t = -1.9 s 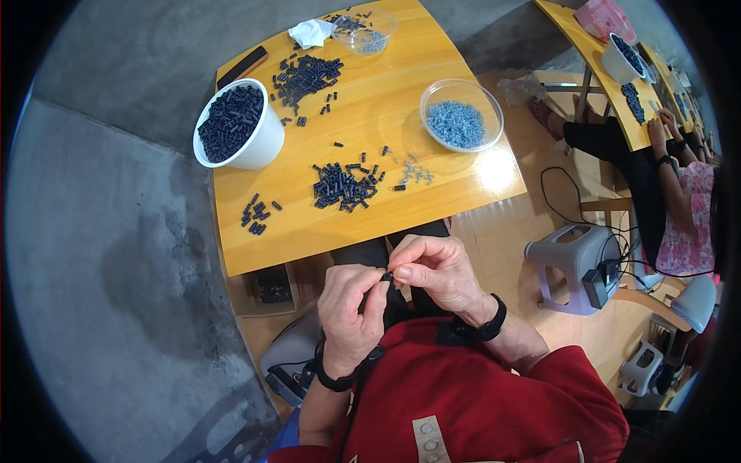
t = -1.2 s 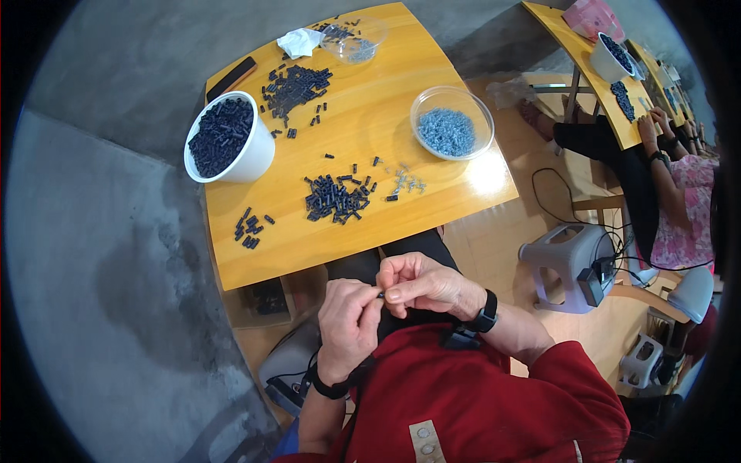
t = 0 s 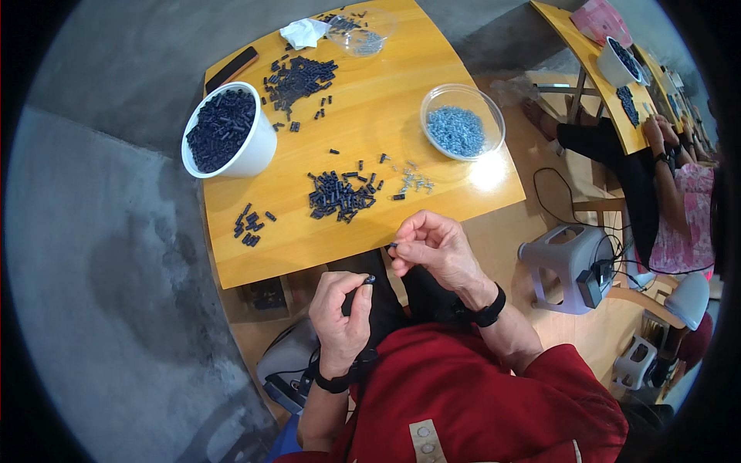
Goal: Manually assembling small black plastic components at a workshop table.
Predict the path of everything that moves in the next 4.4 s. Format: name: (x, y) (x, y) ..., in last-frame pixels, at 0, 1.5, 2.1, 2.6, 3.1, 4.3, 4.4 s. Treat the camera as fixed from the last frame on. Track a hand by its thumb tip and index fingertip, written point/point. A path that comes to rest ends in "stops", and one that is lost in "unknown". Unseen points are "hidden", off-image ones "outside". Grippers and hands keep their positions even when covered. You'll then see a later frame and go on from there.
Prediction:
small black plastic housing: (369, 280) (392, 289) (394, 283) (401, 288) (391, 290) hidden hidden
thin black plastic pin: (393, 245) (400, 288) (401, 279) hidden hidden hidden hidden
left hand: (365, 285)/(363, 278) (383, 292)/(384, 288) (386, 291)/(387, 281) (390, 293)/(396, 281) (385, 297)/(387, 292) (402, 297)/(405, 286) (403, 298)/(406, 287)
right hand: (401, 243)/(402, 238) (407, 284)/(404, 284) (416, 251)/(391, 273) (411, 276)/(387, 292) (394, 265)/(382, 292) (414, 287)/(406, 297) (411, 288)/(405, 298)

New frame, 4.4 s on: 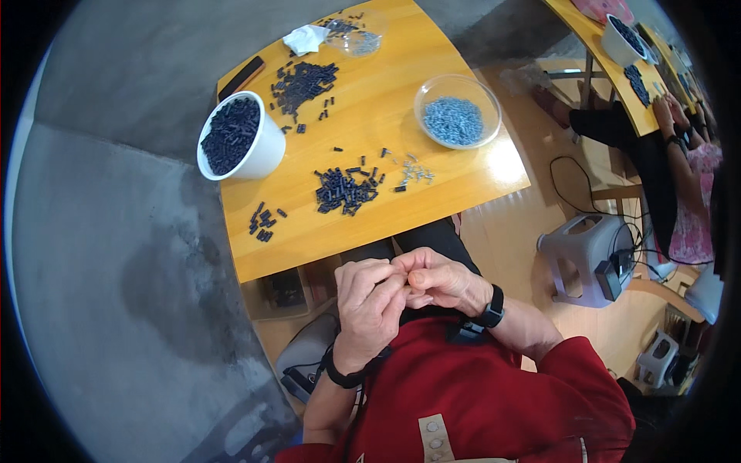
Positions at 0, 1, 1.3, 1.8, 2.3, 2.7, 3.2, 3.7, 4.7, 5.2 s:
small black plastic housing: (399, 189) (399, 189) (399, 189) (400, 187) (404, 248) (402, 270) (395, 267) (389, 264) (388, 267) (390, 277)
left hand: (402, 287)/(402, 276) (298, 246)/(292, 243) (282, 235)/(276, 230) (347, 261)/(341, 250) (375, 275)/(373, 263) (388, 280)/(386, 266) (392, 273)/(392, 262) (381, 271)/(380, 263) (381, 273)/(380, 266) (383, 283)/(381, 274)
right hand: (407, 277)/(403, 287) (385, 251)/(381, 260) (399, 246)/(399, 252) (412, 202)/(404, 192) (414, 242)/(404, 243) (413, 266)/(406, 259) (403, 261)/(395, 264) (407, 248)/(409, 244) (436, 199)/(441, 191) (430, 244)/(417, 243)

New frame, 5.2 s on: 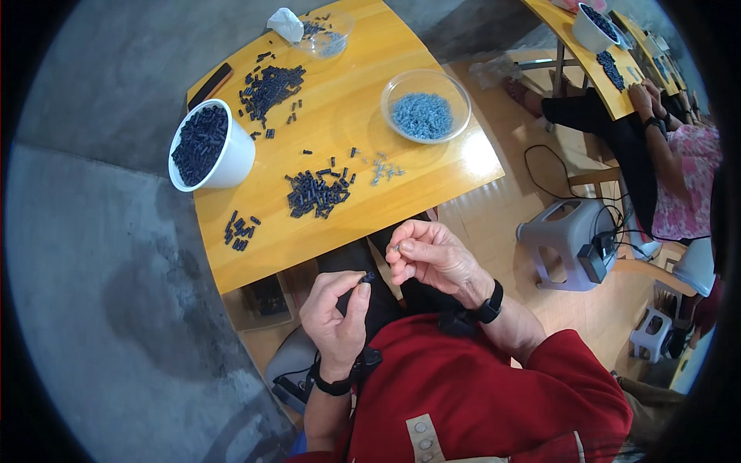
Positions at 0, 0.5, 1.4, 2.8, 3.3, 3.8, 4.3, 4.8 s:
small black plastic housing: (368, 278) (373, 278) (349, 276) (370, 281) (372, 278) (372, 277) (374, 275) (385, 278)
tiny metal spring: (397, 247) (379, 276) hidden hidden hidden hidden hidden hidden
left hand: (362, 284)/(359, 275) (368, 286)/(363, 276) (348, 282)/(343, 274) (365, 286)/(360, 276) (364, 284)/(360, 275) (366, 283)/(360, 275) (369, 281)/(364, 273) (377, 287)/(374, 273)
right hand: (406, 242)/(393, 241) (391, 268)/(379, 266) (357, 256)/(358, 256) (401, 257)/(389, 250) (399, 263)/(387, 262) (395, 267)/(385, 264) (395, 258)/(378, 265) (396, 264)/(370, 281)

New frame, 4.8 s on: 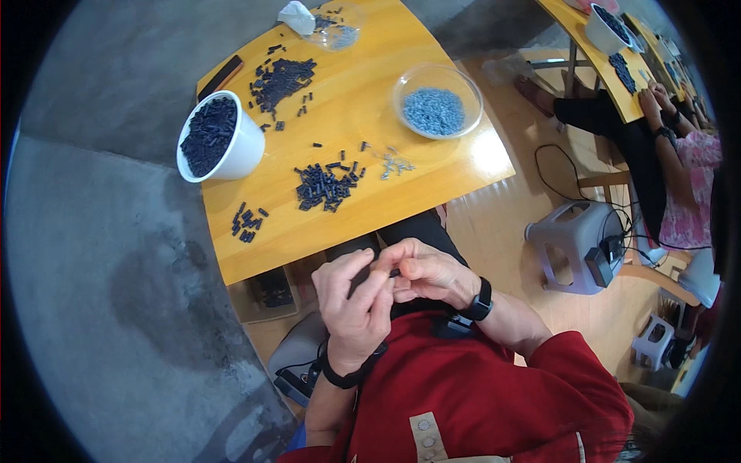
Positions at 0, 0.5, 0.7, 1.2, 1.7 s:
small black plastic housing: (394, 273) hidden hidden hidden (377, 275)
left hand: (385, 282)/(383, 268) (391, 286)/(386, 269) (390, 283)/(383, 272) (364, 279)/(359, 272) (368, 281)/(366, 271)
right hand: (405, 260)/(378, 276) (392, 278)/(379, 284) (378, 284)/(367, 285) (361, 277)/(364, 278) (398, 250)/(360, 277)

